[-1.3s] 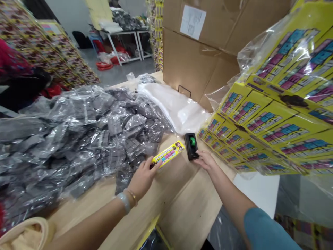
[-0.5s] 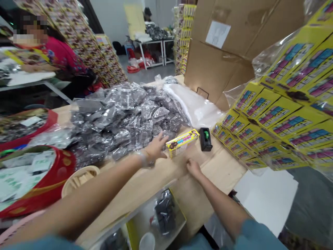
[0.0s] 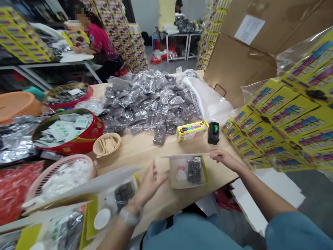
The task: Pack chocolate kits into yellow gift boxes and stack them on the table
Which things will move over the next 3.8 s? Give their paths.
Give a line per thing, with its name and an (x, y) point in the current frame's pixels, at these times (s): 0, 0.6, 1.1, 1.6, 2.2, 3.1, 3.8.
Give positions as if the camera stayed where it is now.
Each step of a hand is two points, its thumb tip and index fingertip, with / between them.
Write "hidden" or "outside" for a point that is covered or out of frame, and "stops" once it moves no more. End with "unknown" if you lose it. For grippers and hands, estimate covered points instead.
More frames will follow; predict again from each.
yellow gift box: (188, 171) (187, 182) (197, 180) (204, 183) (200, 170) (195, 145) (195, 136)
left hand: (167, 178)/(164, 170) (170, 188)/(174, 175) (179, 191)/(182, 179) (176, 188)/(182, 171) (181, 177)/(183, 169) (189, 144)/(199, 140) (191, 139)/(198, 135)
right hand: (211, 157)/(211, 158) (215, 183)/(206, 171) (194, 171)/(191, 172) (172, 180)/(167, 186) (215, 171)/(210, 169) (213, 134)/(212, 136) (206, 142)/(205, 147)

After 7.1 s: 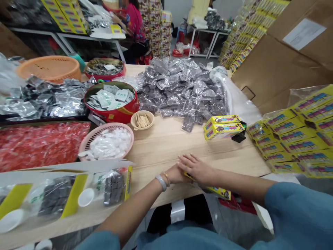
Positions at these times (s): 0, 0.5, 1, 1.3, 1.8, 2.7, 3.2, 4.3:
yellow gift box: (208, 186) (207, 169) (210, 169) (209, 169) (210, 168) (211, 166) (228, 133) (227, 133)
left hand: (192, 182)/(197, 167) (193, 172)/(195, 163) (198, 171)/(207, 157) (199, 172)/(208, 158) (199, 172)/(207, 159) (203, 167)/(215, 166) (225, 136)/(231, 134) (220, 140)/(224, 137)
right hand: (189, 174)/(178, 168) (231, 174)/(220, 168) unknown

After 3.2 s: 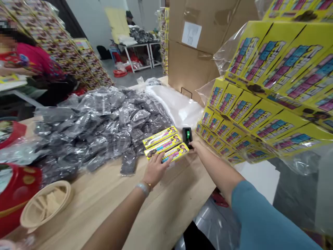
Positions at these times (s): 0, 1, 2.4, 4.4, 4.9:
yellow gift box: (173, 154) (168, 159) stops
left hand: (167, 165)/(172, 158) (156, 181)/(161, 171) outside outside/(158, 240) outside
right hand: (187, 142)/(185, 143) (186, 142)/(188, 142) outside (191, 212)/(187, 192) outside

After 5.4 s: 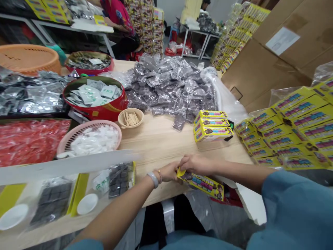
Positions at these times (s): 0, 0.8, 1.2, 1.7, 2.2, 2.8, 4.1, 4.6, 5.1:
yellow gift box: (201, 183) (202, 165) (204, 165) (205, 167) (204, 168) (223, 143) (218, 138) (217, 139) (215, 142)
left hand: (185, 186)/(191, 170) (186, 169)/(192, 158) (193, 170)/(204, 157) (193, 171)/(203, 158) (193, 171)/(207, 167) (214, 145)/(224, 143) (205, 145)/(209, 142) (200, 143)/(207, 142) (133, 189)/(142, 178)
right hand: (185, 170)/(180, 175) (222, 169)/(217, 166) (224, 171)/(214, 160) (223, 175)/(217, 173) (212, 178)/(216, 166) (237, 132)/(233, 133) (230, 131)/(226, 131) (223, 148)/(223, 152) (176, 161)/(177, 160)

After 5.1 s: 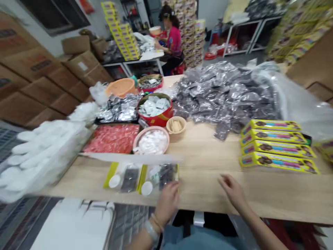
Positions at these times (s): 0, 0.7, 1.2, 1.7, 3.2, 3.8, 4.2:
yellow gift box: (159, 178) (194, 189) (197, 192) (204, 193) (221, 190) (268, 195) (288, 171)
black tape dispenser with green core: (307, 140) (307, 140) (307, 140) (307, 140) (307, 140) (307, 140) (317, 142)
left hand: (178, 190)/(186, 182) (173, 164)/(173, 160) (178, 186)/(179, 175) (186, 211)/(187, 184) (201, 190)/(203, 179) (248, 195)/(268, 194) (277, 178)/(297, 176)
right hand: (219, 175)/(219, 172) (215, 171)/(213, 172) (217, 198)/(211, 176) (214, 182)/(213, 174) (246, 200)/(240, 194) (321, 198)/(331, 188) (300, 147)/(295, 146)

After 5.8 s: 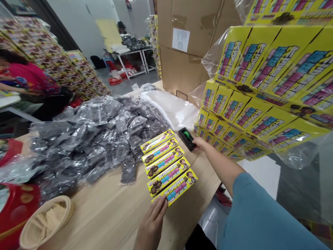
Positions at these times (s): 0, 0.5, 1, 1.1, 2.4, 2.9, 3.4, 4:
yellow gift box: (175, 188) (177, 185) (177, 195) stops
right hand: (189, 141)/(192, 140) (194, 186)/(199, 191) outside outside outside outside unknown

